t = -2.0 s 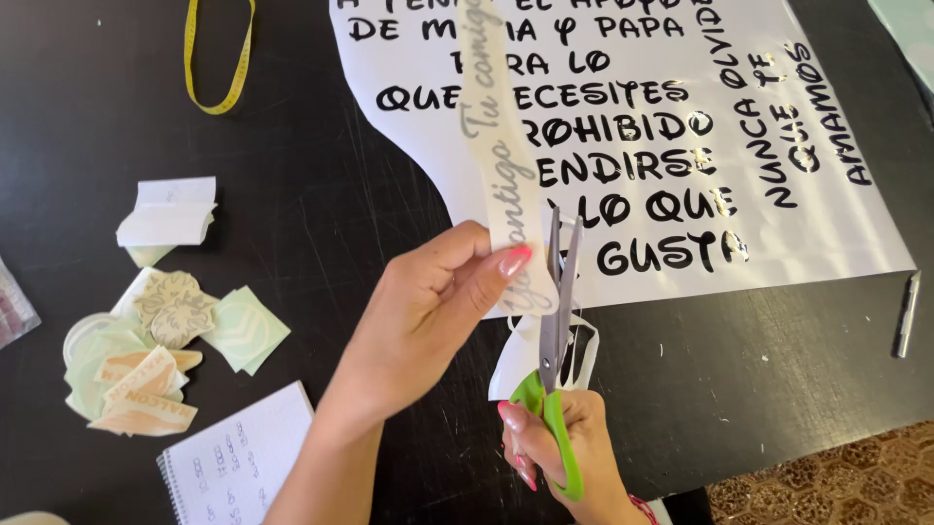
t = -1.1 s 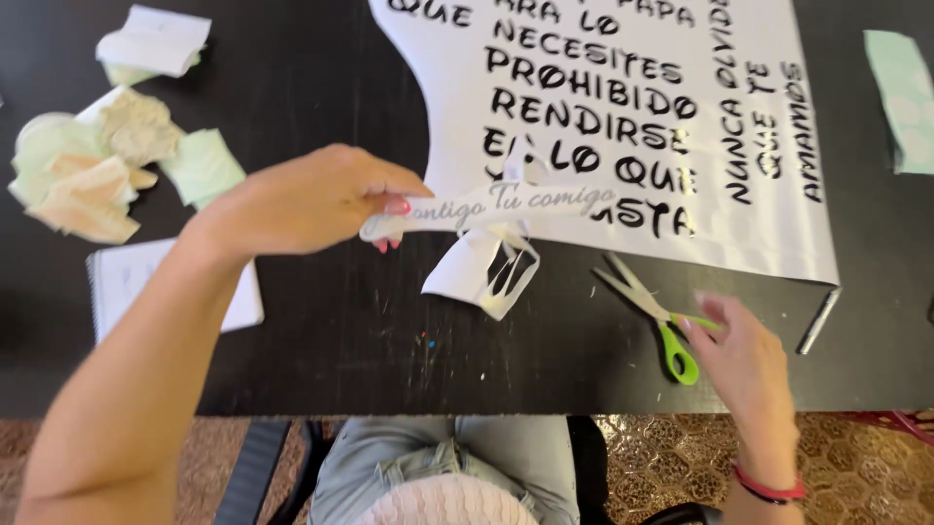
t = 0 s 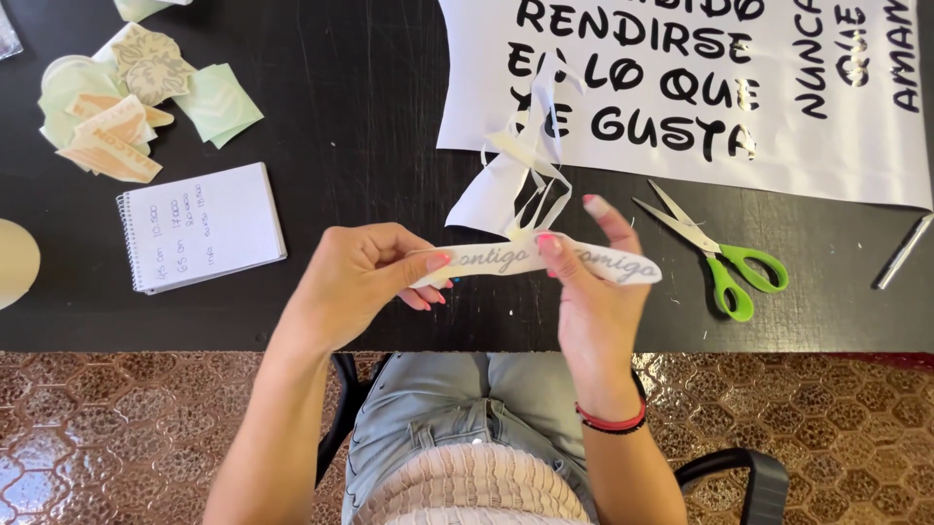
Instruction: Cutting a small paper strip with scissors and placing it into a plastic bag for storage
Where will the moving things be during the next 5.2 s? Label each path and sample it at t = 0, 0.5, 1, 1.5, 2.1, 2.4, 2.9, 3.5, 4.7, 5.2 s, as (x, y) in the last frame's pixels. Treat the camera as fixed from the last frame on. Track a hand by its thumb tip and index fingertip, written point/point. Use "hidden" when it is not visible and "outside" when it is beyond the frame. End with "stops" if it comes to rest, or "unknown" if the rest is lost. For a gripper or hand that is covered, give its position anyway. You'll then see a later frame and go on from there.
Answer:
paper strip with 'Yo contigo' lettering: (533, 258) (516, 237) (465, 53) (480, 96) (194, 14) (215, 38) (260, 17) (308, 3) hidden hidden
left hand: (444, 263)/(443, 262) (424, 234)/(423, 239) (479, 54)/(484, 71) (478, 101)/(476, 118) (200, 14)/(227, 37) (216, 29)/(250, 54) (277, 33)/(295, 36) (315, 8)/(336, 25) unknown
right hand: (551, 234)/(596, 194) (612, 222)/(655, 188) (564, 64)/(607, 23) (556, 78)/(583, 60) (581, 66)/(581, 59) (578, 74)/(579, 65) (572, 74)/(570, 66) (572, 72)/(569, 61) (559, 92)/(583, 61) (558, 87)/(579, 57)

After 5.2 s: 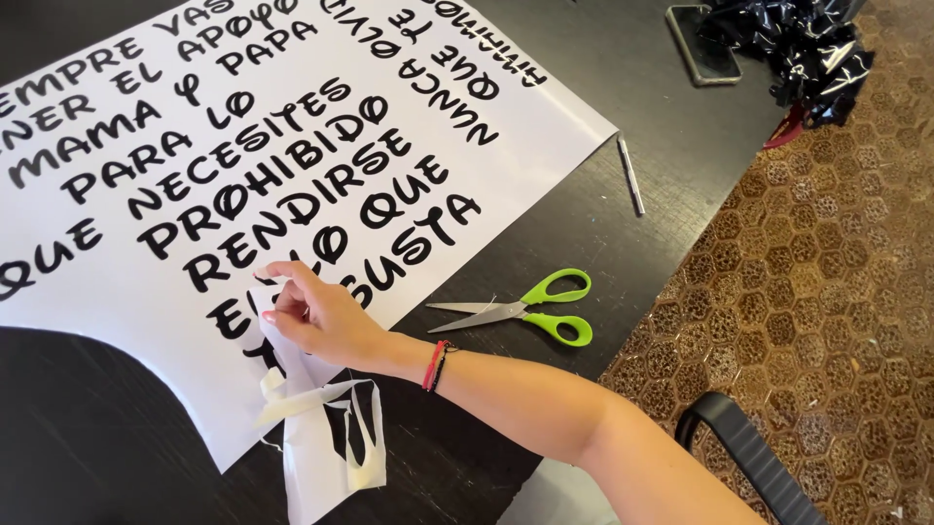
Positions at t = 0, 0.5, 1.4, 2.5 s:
white paper offcut: (321, 420) (321, 420) (321, 420) (309, 438)
left hand: outside/(2, 422) outside outside outside
right hand: (271, 320)/(265, 280) (265, 324)/(257, 299) (257, 327)/(250, 302) (281, 475)/(274, 358)

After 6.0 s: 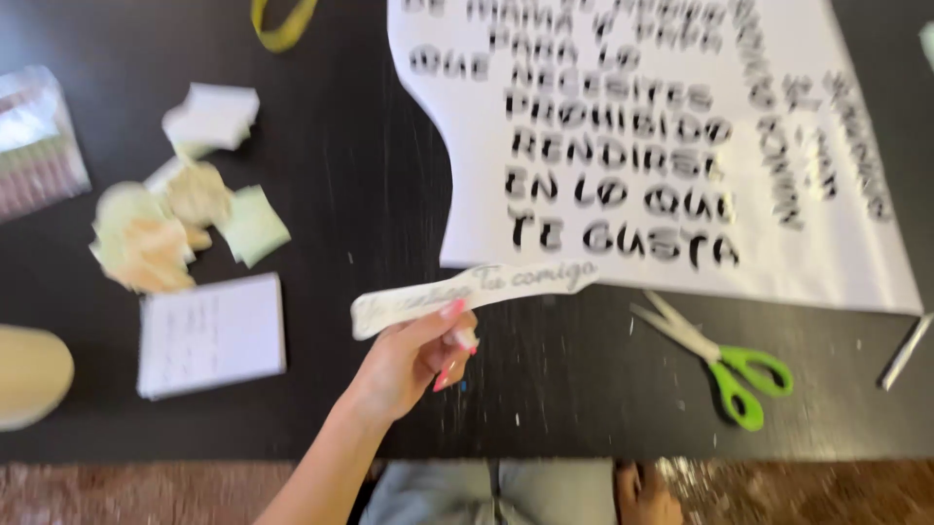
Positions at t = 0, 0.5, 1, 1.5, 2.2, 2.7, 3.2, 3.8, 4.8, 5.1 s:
green-handled scissors: (719, 359) (719, 359) (719, 359) (719, 359) (748, 433) (688, 484) (594, 421) (600, 419) (607, 439) (607, 440)
paper strip with 'Yo contigo' lettering: (470, 289) (477, 344) (477, 344) (477, 344) (478, 330) (558, 303) (608, 328) (610, 328) (608, 325) (612, 318)
left hand: (457, 309)/(462, 353) (497, 432)/(502, 438) unknown
right hand: (630, 475)/(640, 463) (676, 497)/(683, 450) outside outside (769, 491)/(783, 469) outside/(628, 519) (559, 447)/(548, 471) (566, 450)/(556, 480) (582, 469)/(558, 497) (579, 475)/(568, 498)

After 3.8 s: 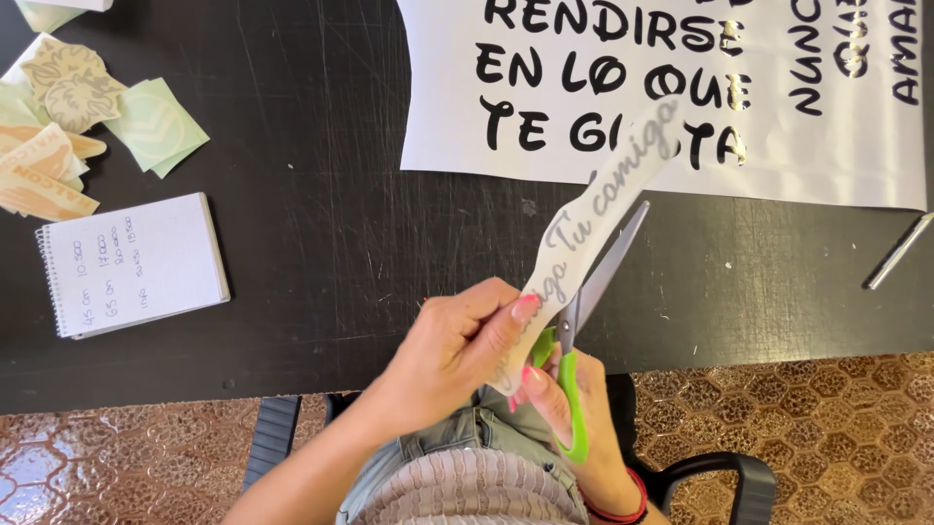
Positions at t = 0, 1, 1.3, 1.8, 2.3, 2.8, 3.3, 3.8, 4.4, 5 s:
green-handled scissors: (566, 338) (571, 361) (571, 361) (567, 368) (562, 366) (563, 363) (548, 367) (546, 371) (545, 355) (593, 406)
paper strip with 'Yo contigo' lettering: (581, 241) (579, 237) (584, 230) (581, 267) (592, 256) (597, 261) (562, 278) (531, 279) (526, 240) (490, 210)
left hand: (528, 310)/(510, 345) (547, 318)/(512, 354) (541, 319)/(524, 352) (522, 338)/(466, 361) (522, 323)/(498, 355) (502, 310)/(489, 337) (467, 281)/(461, 287) (469, 250)/(444, 261) (518, 229)/(498, 297) (466, 199)/(486, 238)
right hand: (527, 374)/(518, 398) (542, 397)/(520, 415) (539, 401)/(530, 416) (531, 422)/(538, 439) (538, 423)/(522, 434) (533, 417)/(533, 442) (517, 418)/(520, 440) (518, 421)/(527, 442) (516, 395)/(523, 430) (589, 469)/(542, 462)

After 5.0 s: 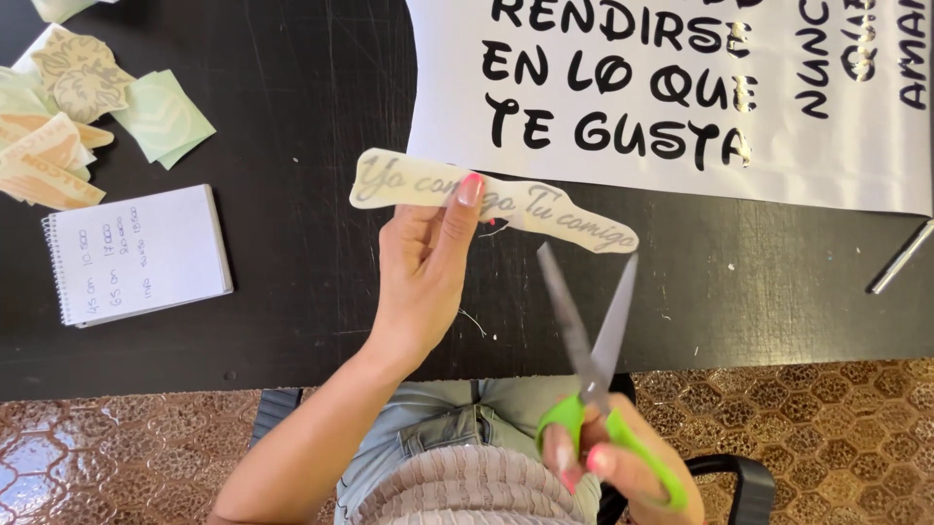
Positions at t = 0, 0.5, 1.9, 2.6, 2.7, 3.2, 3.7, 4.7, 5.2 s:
green-handled scissors: (595, 397) (583, 370) (570, 352) (557, 348) (549, 342) (556, 332) (552, 341) (686, 286) (564, 333)
paper strip with 'Yo contigo' lettering: (496, 200) (533, 243) (533, 269) (529, 274) (502, 226) (394, 216) (396, 208) stops
paper piece with 'Tu comigo' lettering: hidden hidden hidden hidden (583, 329) (583, 329) (563, 305) (538, 299) (533, 255)
left hand: (472, 188)/(491, 229) (513, 235)/(539, 251) (536, 278)/(529, 305) (527, 270)/(504, 303) (523, 264)/(499, 296) (411, 250)/(370, 267) (536, 298)/(559, 277) (533, 316)/(533, 327) (507, 265)/(517, 299)
right hand: (591, 459)/(543, 453) (571, 415)/(554, 438) (540, 390)/(562, 433) (529, 385)/(562, 433) (521, 373)/(555, 424) (531, 364)/(563, 415) (534, 379)/(568, 423) (582, 299)/(588, 289) (536, 374)/(531, 380)

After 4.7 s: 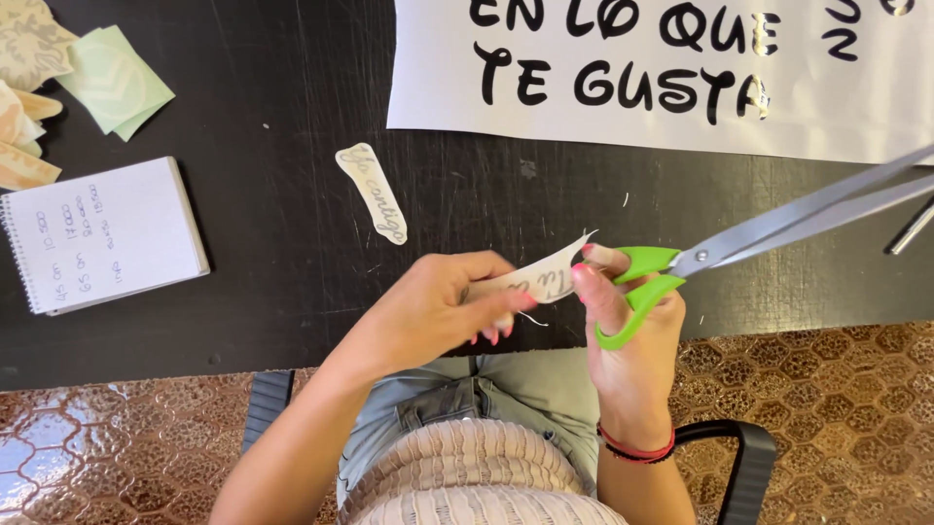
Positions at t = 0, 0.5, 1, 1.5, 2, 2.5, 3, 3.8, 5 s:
green-handled scissors: (693, 260) (563, 311) (575, 297) (572, 318) (571, 336) (571, 334) (547, 349) (569, 311) (557, 331)
paper piece with 'Tu comigo' lettering: (533, 280) (524, 236) (527, 254) (488, 237) (488, 246) (495, 241) (502, 208) (568, 182) (561, 209)
left hand: (528, 298)/(529, 308) (498, 245)/(511, 280) (512, 263)/(519, 289) (484, 225)/(467, 242) (479, 239)/(470, 248) (469, 227)/(470, 233) (513, 138)/(469, 187) (560, 253)/(513, 289) (545, 281)/(497, 324)
right hand: (581, 276)/(587, 264) (533, 355)/(529, 360) (537, 338)/(538, 358) (535, 364)/(550, 388) (524, 374)/(544, 415) (519, 372)/(539, 417) (508, 389)/(542, 434) (521, 354)/(522, 381) (509, 356)/(531, 404)

